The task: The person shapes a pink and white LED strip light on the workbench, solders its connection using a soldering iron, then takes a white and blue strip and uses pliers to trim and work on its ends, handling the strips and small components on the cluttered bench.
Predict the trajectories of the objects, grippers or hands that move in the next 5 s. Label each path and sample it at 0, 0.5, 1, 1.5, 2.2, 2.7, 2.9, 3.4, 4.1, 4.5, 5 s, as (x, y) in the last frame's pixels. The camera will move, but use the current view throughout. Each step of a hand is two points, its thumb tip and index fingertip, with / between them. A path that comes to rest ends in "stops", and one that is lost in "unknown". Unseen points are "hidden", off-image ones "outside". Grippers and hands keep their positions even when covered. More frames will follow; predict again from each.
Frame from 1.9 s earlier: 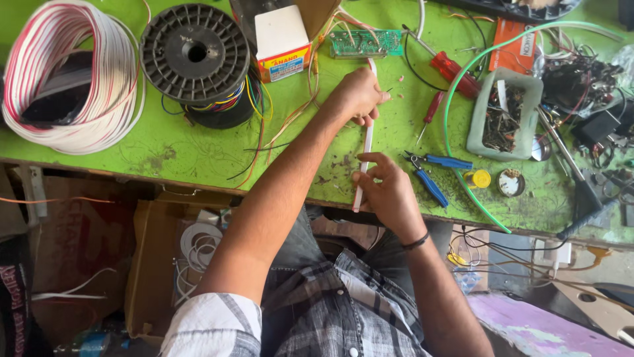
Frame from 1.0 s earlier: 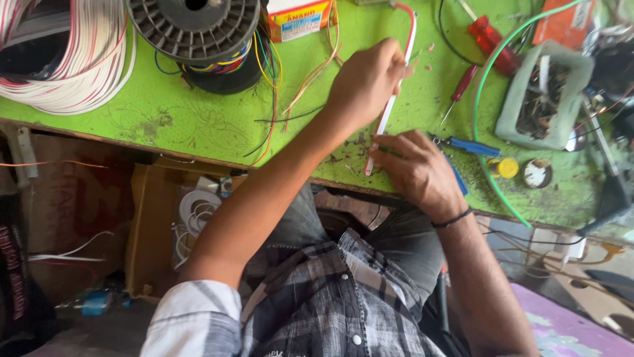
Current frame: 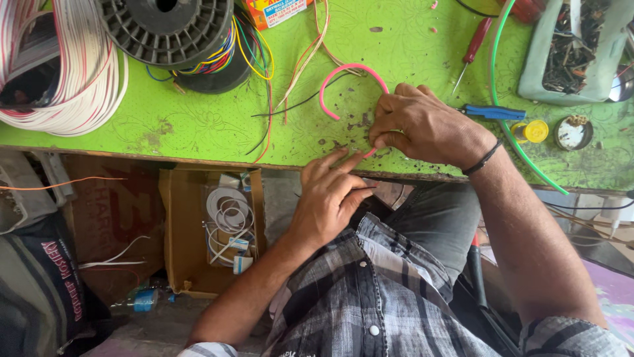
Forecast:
small round flux tin: (574, 133) (574, 133) (574, 133) (574, 133) (623, 134) (399, 181) (396, 185) (401, 183) (423, 166) (400, 170) (397, 170)
thin red and black lead wire: (371, 187) (373, 184) (375, 174) (379, 173) (379, 167) (384, 172) (384, 176) stops
left hand: (367, 198)/(361, 190) (373, 191)/(367, 179) (376, 180)/(363, 184) (381, 180)/(369, 180) (381, 177)/(379, 156) (383, 177)/(370, 174) (384, 180)/(370, 178) (384, 184)/(370, 182) (384, 187)/(382, 152) (386, 185)/(384, 142) (385, 184)/(384, 146)
right hand: (373, 150)/(374, 148) (367, 147)/(370, 134) (372, 141)/(379, 106) (529, 162)/(538, 150) (599, 143)/(619, 137) (385, 200)/(408, 163) (385, 205)/(405, 167) (392, 203)/(411, 167) (417, 181)/(435, 151) (404, 188)/(413, 158) (401, 190)/(411, 162)

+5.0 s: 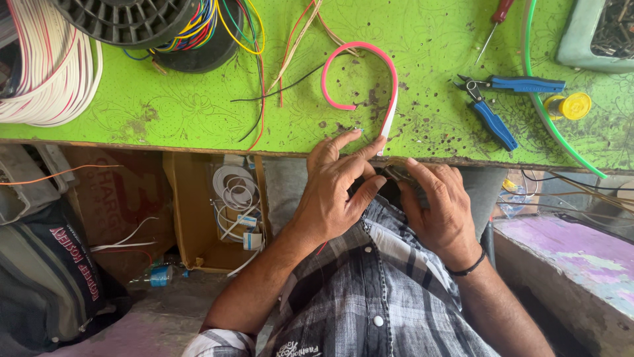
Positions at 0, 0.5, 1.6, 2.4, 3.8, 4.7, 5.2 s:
small round flux tin: (396, 171) (396, 173) (630, 113) stops
thin red and black lead wire: (383, 176) (382, 176) (382, 169) (373, 176) (379, 167) (374, 164) (374, 166)
left hand: (384, 183)/(383, 141) (383, 184)/(382, 137) (378, 170)/(369, 168) (379, 186)/(369, 182) (379, 179)/(379, 166) (377, 174)/(379, 153) (372, 177)/(357, 179)
right hand: (401, 186)/(412, 161) (400, 187)/(411, 161) (550, 149)/(579, 137) (386, 173)/(375, 171) (384, 178)/(388, 166) (464, 171)/(473, 165) (474, 173)/(480, 169)

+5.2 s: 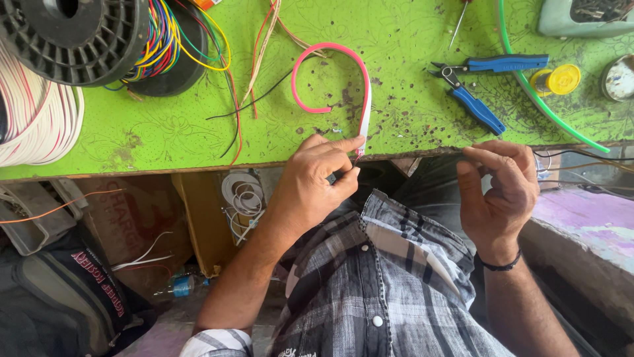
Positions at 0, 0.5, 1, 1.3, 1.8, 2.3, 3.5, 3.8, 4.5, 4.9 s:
yellow solder spool: (557, 80) (557, 80) (557, 80) (557, 80) (557, 80) (557, 80) (557, 80) (557, 80) (524, 124) (524, 120)
blue-handled soldering iron: hidden hidden hidden hidden outside hidden outside (612, 148) (611, 131) (610, 130)
right hand: (461, 159)/(467, 154) (453, 162)/(459, 158) (449, 165)/(455, 158) (633, 176)/outside outside unknown

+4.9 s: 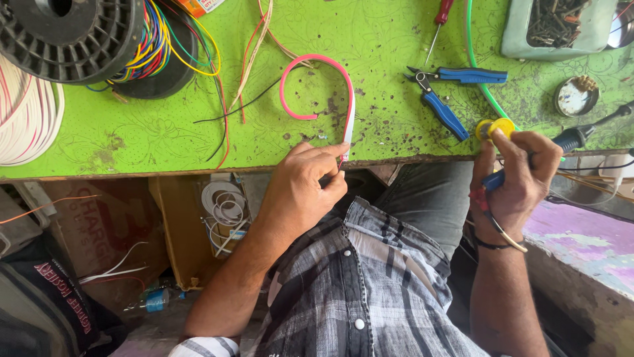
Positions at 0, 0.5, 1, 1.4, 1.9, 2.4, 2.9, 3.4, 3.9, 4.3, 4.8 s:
blue-handled soldering iron: (569, 140) (602, 185) (633, 226) (619, 223) (610, 218) (610, 218) (483, 226) (430, 218) (421, 214) (416, 214) (428, 224)

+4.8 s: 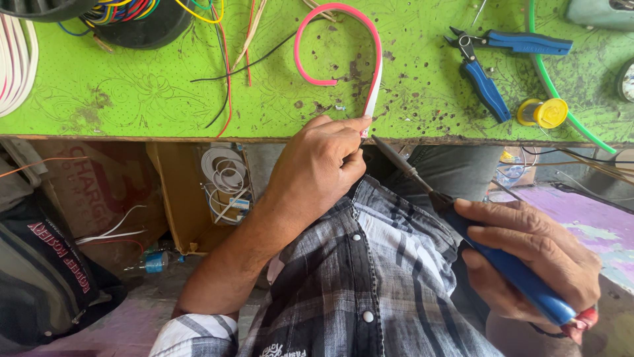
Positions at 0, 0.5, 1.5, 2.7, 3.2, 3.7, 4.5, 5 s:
pink and white LED strip: (362, 16) (362, 16) (366, 23) (363, 25) (361, 21) (362, 22) (348, 11) (348, 11)
blue-handled soldering iron: (462, 221) (489, 222) (509, 226) (469, 98) (553, 209) (488, 211) (421, 93) (423, 98)
thin red and black lead wire: (361, 144) (361, 144) (367, 134) hidden hidden hidden (286, 180) (285, 183)
left hand: (357, 155)/(344, 159) (357, 156)/(343, 161) (371, 140)/(367, 118) (362, 154)/(365, 126) (361, 146)/(353, 151) (365, 152)/(355, 156) (369, 155)/(367, 143) (367, 154)/(366, 141)
right hand: (469, 240)/(482, 224) (497, 240)/(517, 226) (517, 243)/(537, 236) (404, 174)/(403, 154) (593, 250)/(597, 225) (511, 240)/(523, 221) (404, 170)/(385, 141) (413, 162)/(388, 139)

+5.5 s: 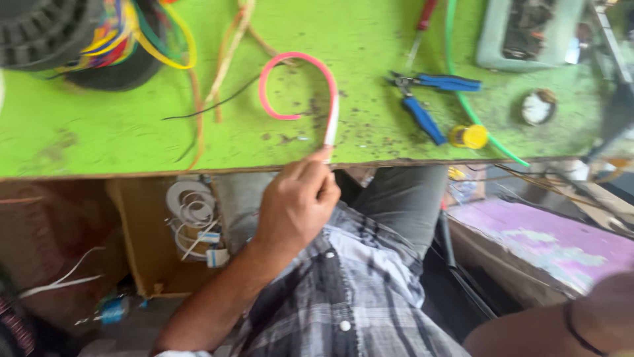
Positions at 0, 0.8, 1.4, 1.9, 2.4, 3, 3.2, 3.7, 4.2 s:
blue-handled soldering iron: (463, 161) (576, 212) (567, 221) (454, 223) (441, 219) (434, 215) (432, 215) (438, 214) (441, 213)
left hand: (331, 178)/(323, 177) (330, 177)/(322, 180) (330, 176)/(323, 177) (331, 176)/(324, 174) (338, 176)/(332, 174) (337, 178)/(330, 177) (337, 176)/(329, 178) (337, 177)/(330, 177) (339, 174)/(333, 169)

